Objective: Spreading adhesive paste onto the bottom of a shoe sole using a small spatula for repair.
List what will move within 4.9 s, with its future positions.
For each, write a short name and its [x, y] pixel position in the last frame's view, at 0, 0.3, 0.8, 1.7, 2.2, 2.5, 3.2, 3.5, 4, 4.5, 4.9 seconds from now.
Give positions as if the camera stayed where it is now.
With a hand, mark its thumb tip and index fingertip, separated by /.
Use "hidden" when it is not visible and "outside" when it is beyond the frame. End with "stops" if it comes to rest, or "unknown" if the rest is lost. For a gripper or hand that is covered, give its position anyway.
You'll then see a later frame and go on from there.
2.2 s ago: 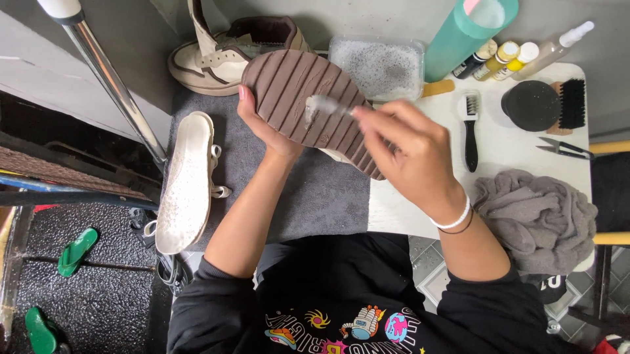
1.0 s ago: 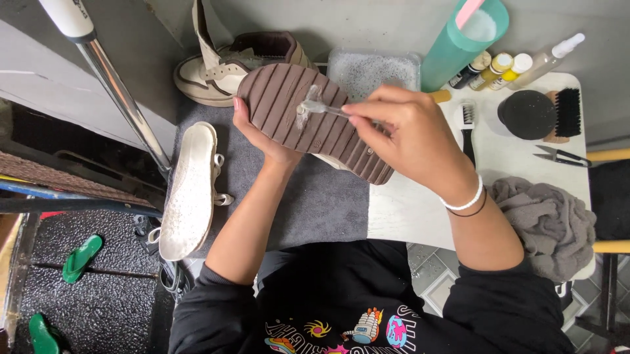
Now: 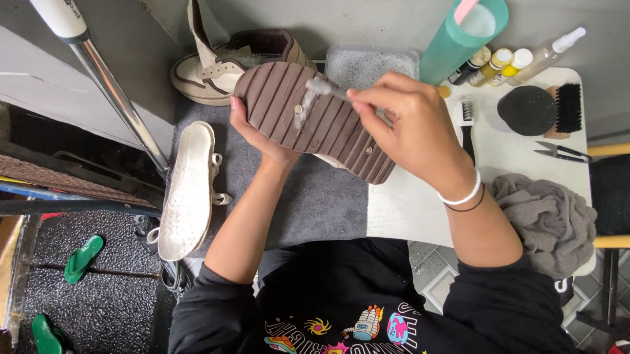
small clear toothbrush-like applicator: [340, 94] [333, 114] [336, 107] [320, 139] [318, 132] [317, 134] [314, 140] [325, 117] [323, 123] [331, 108] [334, 105]
right hand: [363, 104]/[349, 103] [357, 121]/[344, 124] [357, 117]/[353, 126] [339, 147]/[337, 154] [338, 141]/[335, 149] [337, 142]/[335, 152] [335, 146]/[332, 155] [343, 126]/[340, 132] [342, 131]/[338, 140] [349, 120]/[346, 128] [354, 115]/[348, 122]

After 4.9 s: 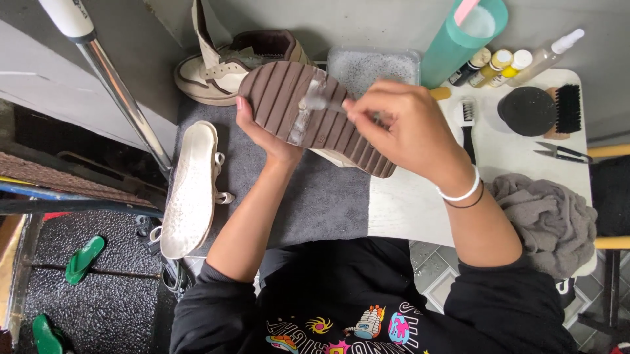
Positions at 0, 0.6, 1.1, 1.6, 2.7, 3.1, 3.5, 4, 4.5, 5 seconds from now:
small clear toothbrush-like applicator: [336, 105] [341, 101] [339, 101] [327, 124] [328, 119] [326, 128] [333, 110] [325, 126] [338, 94] [330, 112]
right hand: [355, 115]/[350, 122] [359, 109]/[354, 119] [356, 112]/[355, 122] [346, 134]/[346, 140] [343, 130]/[344, 137] [343, 138]/[340, 146] [349, 120]/[348, 131] [342, 133]/[345, 142] [356, 109]/[355, 117] [347, 120]/[349, 133]

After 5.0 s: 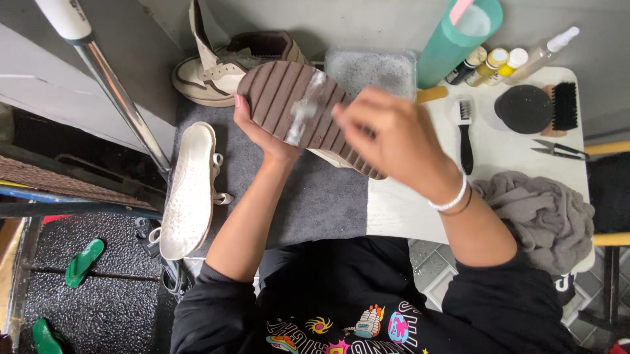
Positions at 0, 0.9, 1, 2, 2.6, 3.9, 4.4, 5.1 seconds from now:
small clear toothbrush-like applicator: [328, 111] [331, 106] [342, 88] [327, 117] [334, 104] [331, 113] [344, 91] [331, 108]
right hand: [344, 120]/[346, 132] [349, 118]/[350, 127] [350, 97]/[362, 115] [346, 125]/[345, 137] [349, 113]/[353, 128] [349, 123]/[347, 134] [357, 104]/[360, 115] [352, 115]/[351, 125]

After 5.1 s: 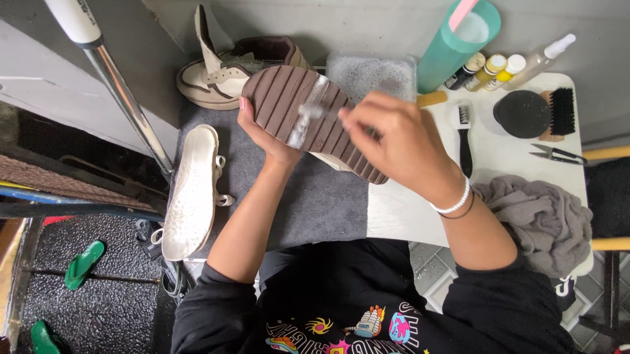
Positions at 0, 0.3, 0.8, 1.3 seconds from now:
small clear toothbrush-like applicator: [334, 113] [343, 103] [331, 118] [330, 116]
right hand: [354, 120]/[353, 130] [358, 115]/[357, 124] [348, 129]/[347, 140] [340, 125]/[347, 132]

